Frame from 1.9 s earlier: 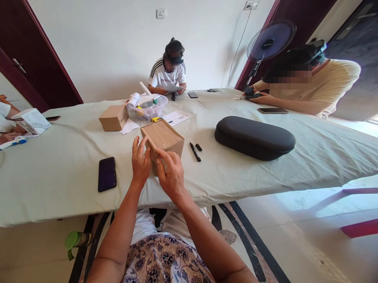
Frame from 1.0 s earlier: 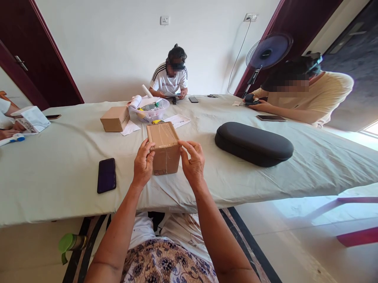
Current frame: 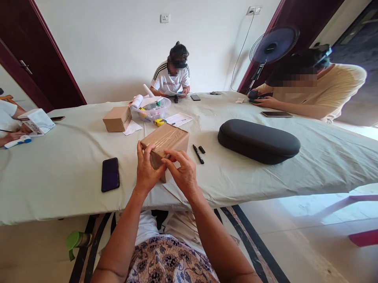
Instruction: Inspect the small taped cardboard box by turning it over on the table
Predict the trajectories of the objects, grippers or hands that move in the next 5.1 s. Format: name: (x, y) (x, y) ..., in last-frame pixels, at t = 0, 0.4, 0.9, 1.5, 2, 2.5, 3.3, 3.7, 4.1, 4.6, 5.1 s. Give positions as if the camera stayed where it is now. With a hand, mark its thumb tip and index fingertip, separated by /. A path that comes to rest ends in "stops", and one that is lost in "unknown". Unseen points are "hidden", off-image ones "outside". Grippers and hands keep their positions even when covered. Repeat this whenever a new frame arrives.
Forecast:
left hand: (167, 161)/(154, 146) (167, 167)/(154, 150) (168, 172)/(156, 154) (156, 160)/(153, 147) (161, 153)/(151, 147) (154, 161)/(142, 146) (158, 173)/(154, 168) (162, 176)/(164, 177) (146, 171)/(149, 170) (147, 160)/(138, 153) (143, 160)/(138, 155)
right hand: (164, 158)/(162, 152) (171, 157)/(170, 150) (193, 149)/(194, 142) (190, 153)/(190, 148) (181, 151)/(183, 153) (183, 158)/(182, 151) (183, 171)/(184, 164) (181, 170)/(191, 159) (180, 159)/(180, 147) (178, 162)/(177, 153) (179, 163)/(180, 154)

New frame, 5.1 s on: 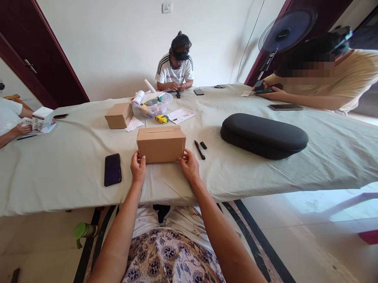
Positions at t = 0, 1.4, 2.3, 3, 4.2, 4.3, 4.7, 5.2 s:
taped cardboard box with marker scribbles: (161, 145) (164, 151) (166, 154) (164, 151) stops
left hand: (144, 156)/(139, 151) (137, 157)/(141, 157) (140, 162)/(143, 160) (146, 167)/(144, 160) (139, 165)/(140, 161) (139, 165)/(141, 160) (139, 164)/(140, 157) (140, 163)/(140, 157)
right hand: (180, 158)/(181, 150) (187, 156)/(187, 156) (189, 164)/(193, 156) (183, 167)/(183, 156) (188, 163)/(185, 160) (188, 163)/(185, 160) (186, 163)/(183, 157) (185, 163)/(183, 156)

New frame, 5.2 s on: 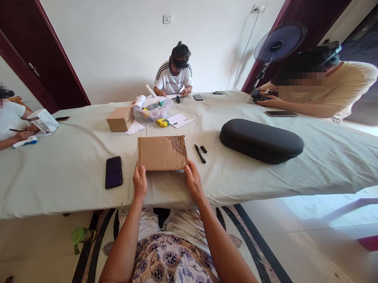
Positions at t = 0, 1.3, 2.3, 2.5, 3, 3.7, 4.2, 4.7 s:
taped cardboard box with marker scribbles: (162, 153) (164, 159) (164, 158) (164, 160) (164, 151) (165, 158) stops
left hand: (142, 166)/(142, 160) (138, 158)/(143, 156) (142, 166)/(141, 163) (141, 164)/(141, 168) (143, 163)/(144, 161) (142, 168)/(141, 162) (145, 177)/(139, 165) (139, 165)/(140, 158)
right hand: (187, 166)/(184, 159) (190, 157)/(183, 155) (188, 165)/(187, 157) (190, 163)/(186, 160) (189, 161)/(186, 155) (192, 166)/(186, 161) (192, 165)/(187, 159) (192, 161)/(186, 162)

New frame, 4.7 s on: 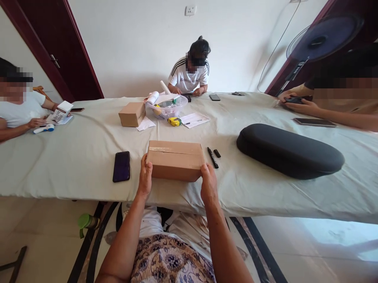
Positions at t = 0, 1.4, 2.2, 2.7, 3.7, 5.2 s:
taped cardboard box with marker scribbles: (175, 160) (178, 149) (178, 140) (177, 143) (181, 141) (179, 143)
left hand: (148, 162)/(148, 155) (155, 155)/(154, 146) (155, 143)/(153, 141) (153, 142)/(153, 140) (158, 145)/(158, 142) (153, 142)/(157, 144)
right hand: (204, 164)/(197, 165) (199, 160)/(198, 148) (195, 146)/(195, 139) (199, 144)/(195, 141) (203, 149)/(201, 148) (204, 146)/(200, 149)

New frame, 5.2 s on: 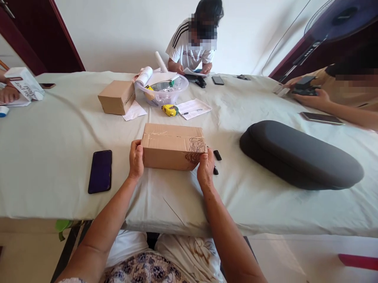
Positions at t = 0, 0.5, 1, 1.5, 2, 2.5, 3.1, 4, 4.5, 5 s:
taped cardboard box with marker scribbles: (174, 146) (173, 139) (174, 142) (174, 143) (176, 142) (173, 143) (172, 142) (165, 151) (171, 139) (168, 137)
left hand: (138, 146)/(144, 145) (139, 149)/(144, 139) (143, 148)/(143, 139) (143, 150)/(142, 140) (145, 152)/(144, 142) (148, 148)/(142, 138) (141, 145)/(139, 139) (137, 141)/(136, 137) (162, 157)/(159, 144) (165, 156)/(156, 143)
right hand: (205, 153)/(198, 152) (204, 154)/(199, 145) (198, 157)/(203, 140) (198, 157)/(203, 140) (202, 153)/(202, 142) (209, 152)/(200, 145) (207, 152)/(200, 145) (188, 158)/(196, 144) (189, 153)/(190, 147) (187, 154)/(188, 146)

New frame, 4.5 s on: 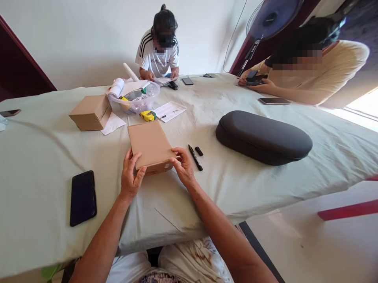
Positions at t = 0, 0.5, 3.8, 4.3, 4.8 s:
left hand: (145, 167)/(140, 154) (147, 166)/(137, 154) (176, 236)/(190, 228) (123, 164)/(122, 162) (128, 167)/(129, 161)
right hand: (170, 158)/(171, 152) (168, 159)/(168, 151) (179, 154)/(171, 151) (176, 156)/(171, 153) (173, 156)/(167, 157)

